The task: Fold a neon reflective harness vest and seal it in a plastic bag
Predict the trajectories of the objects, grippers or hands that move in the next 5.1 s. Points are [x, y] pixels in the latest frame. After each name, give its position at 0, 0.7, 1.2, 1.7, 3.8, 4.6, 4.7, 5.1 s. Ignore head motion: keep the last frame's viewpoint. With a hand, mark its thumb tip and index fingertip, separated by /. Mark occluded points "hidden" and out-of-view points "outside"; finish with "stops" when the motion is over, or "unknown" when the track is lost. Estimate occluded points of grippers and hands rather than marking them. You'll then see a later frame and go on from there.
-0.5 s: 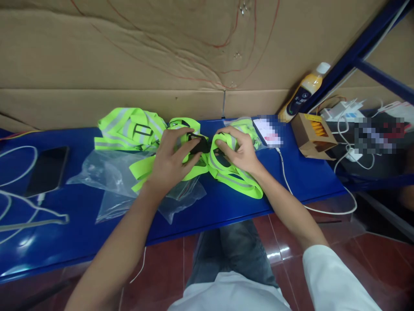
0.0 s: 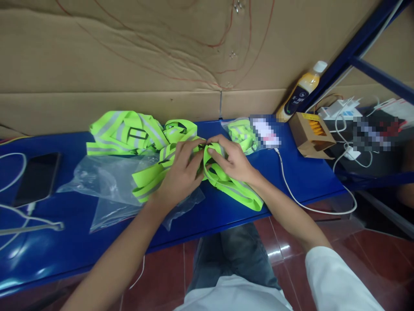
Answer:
neon reflective harness vest: [207, 168] [201, 158] [208, 161] [198, 158] [204, 154] [205, 150] [205, 151] [211, 152]
left hand: [205, 163]/[212, 152] [192, 155]/[194, 142] [192, 170]/[195, 154] [192, 136]/[185, 108] [207, 142]/[202, 134] [202, 154]/[203, 139] [197, 143]/[200, 140] [207, 153]/[202, 141]
right hand: [208, 151]/[206, 147] [207, 159]/[214, 118] [208, 144]/[206, 140] [205, 147]/[197, 113] unknown

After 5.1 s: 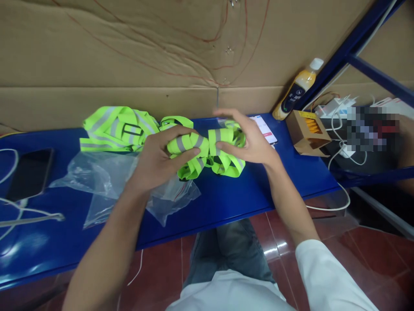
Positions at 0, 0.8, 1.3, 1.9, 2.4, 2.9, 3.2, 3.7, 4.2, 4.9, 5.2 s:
neon reflective harness vest: [206, 149] [204, 149] [201, 139] [202, 139] [214, 123] [200, 150] [197, 146] [208, 152] [210, 148] [195, 147] [195, 141]
left hand: [202, 149]/[197, 137] [203, 154]/[197, 137] [205, 152]/[198, 136] [210, 153]/[206, 140] [182, 135]/[153, 89] [188, 130]/[196, 139] [199, 148]/[193, 137] [206, 161]/[203, 143] [205, 153]/[201, 133] [197, 142]/[190, 133] [199, 145]/[186, 124]
right hand: [217, 147]/[210, 127] [218, 159]/[201, 125] [217, 146]/[211, 137] [217, 133]/[214, 123] [228, 129]/[222, 121] [217, 145]/[201, 140] [216, 148]/[195, 142] [213, 163]/[204, 145] [208, 153]/[198, 140] unknown

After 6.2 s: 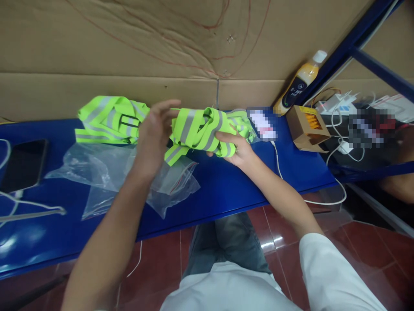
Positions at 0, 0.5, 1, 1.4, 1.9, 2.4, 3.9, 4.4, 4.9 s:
neon reflective harness vest: [202, 130] [217, 113] [224, 113] [210, 127] [212, 125] [205, 131] [207, 122] [205, 126] [203, 124]
clear zip plastic bag: [158, 175] [157, 175] [126, 109] [156, 118] [161, 120] [161, 111] [169, 123] stops
left hand: [159, 103]/[175, 114] [180, 166]/[170, 172] [140, 115]/[125, 129] [183, 136]/[184, 131] [186, 126]/[186, 134] [185, 129]/[185, 136] [199, 143]/[195, 149] [200, 149]/[196, 154] unknown
right hand: [214, 135]/[203, 118] [224, 118]/[217, 108] [235, 117]/[225, 112] [215, 131]/[212, 113] [210, 135]/[212, 110] [208, 141]/[201, 117] [205, 130]/[212, 113] [210, 127]/[218, 119] [207, 135]/[216, 118]

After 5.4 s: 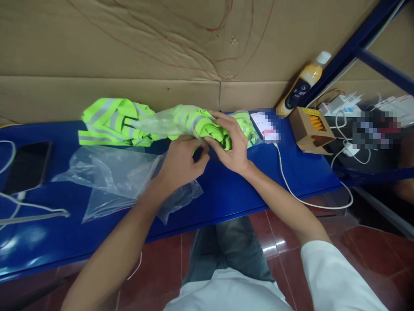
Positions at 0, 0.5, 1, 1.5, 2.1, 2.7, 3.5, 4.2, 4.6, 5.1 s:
neon reflective harness vest: [202, 127] [195, 140] [189, 146] [199, 143] [196, 141] [196, 146] [185, 131] [185, 134] [184, 136] [184, 143]
clear zip plastic bag: [167, 124] [180, 134] [176, 147] [185, 146] [184, 143] [184, 146] [178, 141] [181, 146] [181, 142] [181, 146]
left hand: [204, 151]/[206, 156] [197, 148]/[187, 108] [198, 154]/[192, 133] [209, 158]/[200, 134] [205, 151]/[197, 128] [206, 153]/[200, 136] [200, 146]/[191, 127] [207, 154]/[191, 122] [210, 155]/[194, 122] [207, 162]/[196, 122]
right hand: [208, 140]/[210, 125] [195, 155]/[194, 144] [196, 159]/[190, 146] [199, 151]/[192, 136] [207, 149]/[197, 133] [210, 149]/[193, 144] [205, 140]/[203, 122] [200, 151]/[207, 148] [208, 145]/[197, 136] [202, 160]/[194, 153]

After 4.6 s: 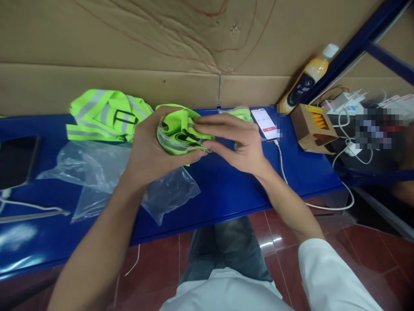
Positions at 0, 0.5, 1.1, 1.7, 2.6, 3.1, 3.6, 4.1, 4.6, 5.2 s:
neon reflective harness vest: [180, 132] [180, 139] [180, 138] [183, 139] [183, 148] [196, 159] [202, 154] [208, 154] [211, 154] [224, 142]
clear zip plastic bag: [176, 138] [176, 143] [177, 141] [181, 141] [177, 146] [194, 153] [200, 151] [207, 151] [210, 150] [221, 136]
left hand: [208, 153]/[191, 117] [205, 160]/[193, 117] [202, 155]/[191, 135] [205, 150]/[195, 127] [196, 131]/[188, 127] [193, 122]/[201, 126] unknown
right hand: [206, 143]/[193, 131] [199, 159]/[190, 150] [202, 148]/[184, 143] [202, 149]/[188, 140] [189, 161]/[183, 142] [206, 132]/[209, 142] [199, 131]/[207, 130] [215, 116]/[219, 127] [216, 124]/[226, 129] [232, 114]/[238, 123]

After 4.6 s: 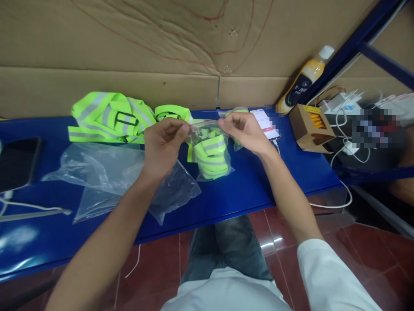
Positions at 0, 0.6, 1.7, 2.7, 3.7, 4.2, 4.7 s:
neon reflective harness vest: [211, 155] [223, 143] [212, 161] [212, 164] [199, 134] [196, 136] [211, 153]
clear zip plastic bag: [210, 150] [220, 137] [210, 158] [211, 161] [197, 129] [194, 132] [210, 149]
left hand: [192, 125]/[189, 129] [195, 126]/[190, 116] [202, 138]/[195, 138] [203, 139]/[199, 140] [178, 116]/[180, 116] [183, 117]/[189, 117] unknown
right hand: [215, 125]/[225, 130] [231, 115]/[237, 124] [207, 133]/[212, 133] [199, 137]/[207, 134] [199, 147]/[192, 120] [192, 152]/[196, 116] [216, 117]/[217, 125]

